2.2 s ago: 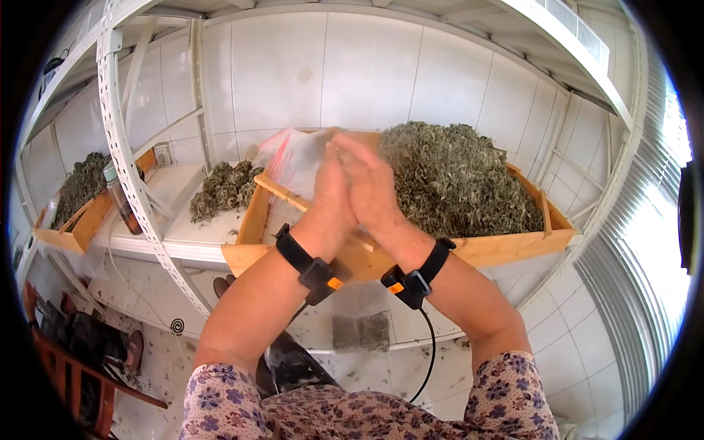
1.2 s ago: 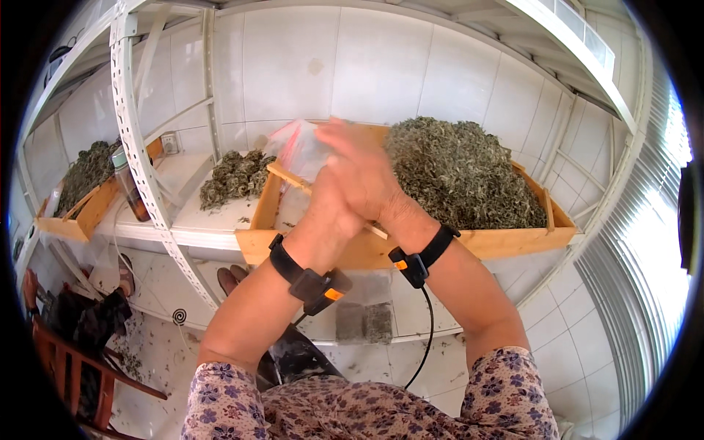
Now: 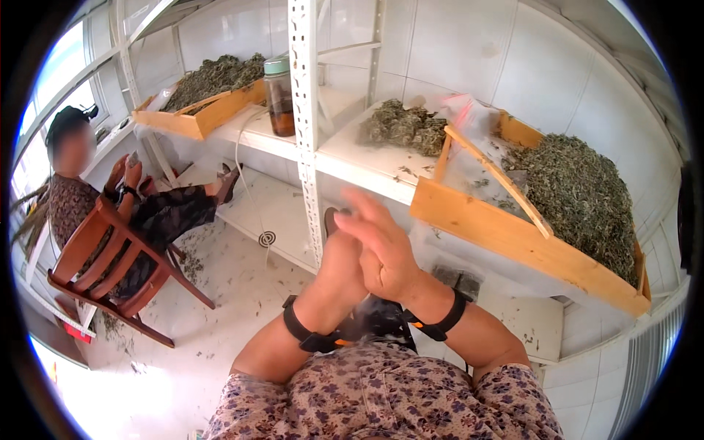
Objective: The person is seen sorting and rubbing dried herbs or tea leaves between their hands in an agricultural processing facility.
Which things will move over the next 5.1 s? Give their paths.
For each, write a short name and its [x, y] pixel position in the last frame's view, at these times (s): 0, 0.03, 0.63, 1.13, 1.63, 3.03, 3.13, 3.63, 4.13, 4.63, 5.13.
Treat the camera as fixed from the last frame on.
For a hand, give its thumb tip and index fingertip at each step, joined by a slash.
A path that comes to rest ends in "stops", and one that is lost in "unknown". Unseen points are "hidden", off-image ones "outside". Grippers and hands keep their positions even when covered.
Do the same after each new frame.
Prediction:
ball of dried herbs: hidden hidden hidden hidden hidden hidden hidden hidden [341, 267] [358, 185] hidden
left hand: [349, 220]/[371, 210] [349, 221]/[371, 211] [352, 245]/[365, 232] [339, 234]/[357, 222] [328, 231]/[346, 221] [322, 236]/[344, 226] [324, 241]/[348, 230] [332, 251]/[349, 245] [349, 262]/[356, 235] [360, 166]/[357, 164] [415, 156]/[413, 148]
right hand: [366, 237]/[341, 218] [365, 241]/[340, 225] [347, 253]/[331, 228] [334, 247]/[318, 220] [319, 274]/[307, 244] [306, 284]/[295, 247] [319, 272]/[308, 237] [329, 268]/[325, 245] [327, 283]/[327, 220] [382, 301]/[373, 250] [401, 291]/[401, 267]

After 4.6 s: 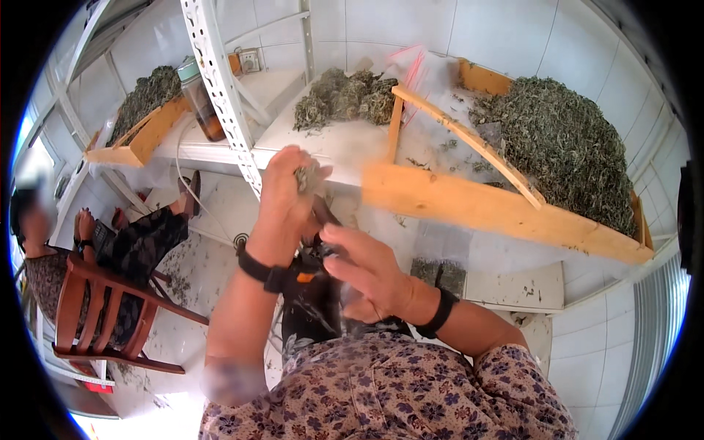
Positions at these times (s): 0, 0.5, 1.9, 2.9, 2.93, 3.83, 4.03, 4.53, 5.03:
clump of dried herbs: hidden hidden hidden [513, 158] [514, 155] [540, 121] [551, 102] [549, 105] [512, 166]
left hand: [302, 156]/[299, 153] [368, 128]/[366, 118] [312, 195]/[297, 166] [319, 229]/[311, 201] [319, 229]/[312, 201] unknown
right hand: [350, 316]/[327, 260] [377, 289]/[370, 265] [577, 152]/[563, 124] [528, 178]/[511, 162] [528, 172]/[510, 156] [546, 132]/[535, 112] [550, 115]/[545, 92] [550, 121]/[541, 99] [527, 181]/[508, 165]

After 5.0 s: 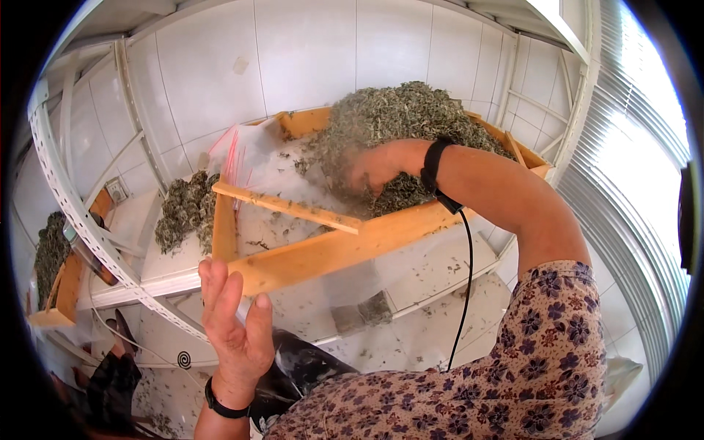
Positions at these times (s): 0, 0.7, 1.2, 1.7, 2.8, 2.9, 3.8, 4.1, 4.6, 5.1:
clump of dried herbs: [355, 187] [357, 192] [358, 159] [319, 114] [261, 144] [260, 145] hidden hidden hidden hidden
left hand: [255, 303]/[234, 270] [259, 303]/[239, 271] [252, 303]/[229, 271] [232, 200]/[236, 175] [279, 152]/[282, 136] [245, 144]/[266, 134] [283, 200]/[275, 177] [228, 182]/[249, 168] [238, 176]/[260, 161] [222, 188]/[244, 170]
right hand: [375, 193]/[353, 188] [373, 198]/[352, 197] [373, 175]/[354, 168] [320, 119]/[303, 102] [268, 151]/[260, 141] [267, 153]/[258, 142] [239, 192]/[235, 176] [237, 197]/[229, 186] [226, 202]/[214, 182] [215, 222]/[200, 195]

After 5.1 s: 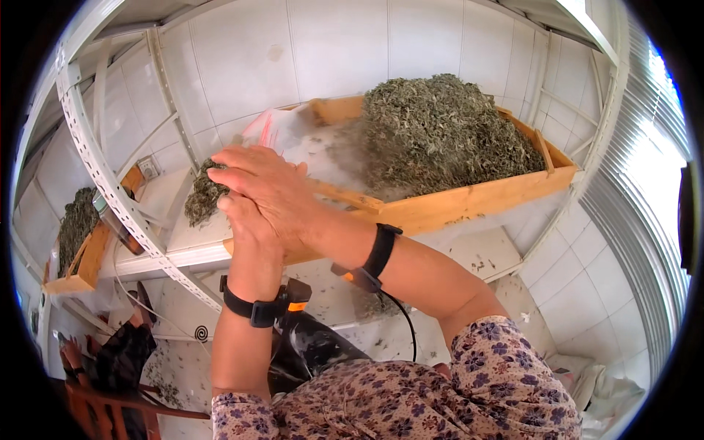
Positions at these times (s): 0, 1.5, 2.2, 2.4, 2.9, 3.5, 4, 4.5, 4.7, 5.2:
left hand: [245, 170]/[265, 154] [235, 227]/[257, 202] [245, 241]/[258, 217] [233, 249]/[251, 217] [184, 271]/[205, 237] [172, 287]/[185, 248] [175, 284]/[190, 257] [172, 285]/[191, 266] [176, 279]/[185, 266] [190, 216]/[190, 219]
right hand: [231, 202]/[220, 177] [249, 269]/[223, 235] [237, 303]/[205, 257] [209, 307]/[178, 249] [189, 348]/[156, 294] [173, 331]/[147, 275] [176, 298]/[152, 263] [174, 292]/[162, 262] [167, 299]/[154, 263] [247, 360]/[221, 330]

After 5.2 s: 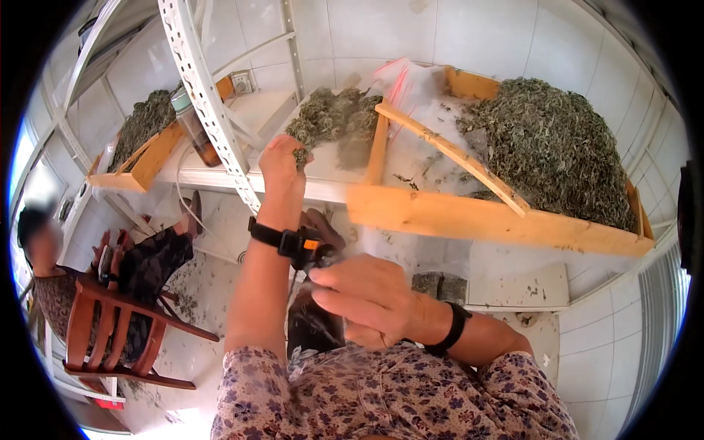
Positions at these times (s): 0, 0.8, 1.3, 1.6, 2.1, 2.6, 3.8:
left hand: [294, 140]/[293, 144] [327, 126]/[320, 117] [301, 188]/[289, 170] [298, 212]/[284, 190] [282, 254]/[276, 237] [277, 264]/[276, 254] [273, 265]/[274, 265]
right hand: [343, 334]/[322, 292] [392, 330]/[377, 300] [575, 203]/[565, 164] [546, 115]/[531, 88] [510, 160]/[476, 125] [503, 158]/[472, 131] [502, 128]/[478, 119]

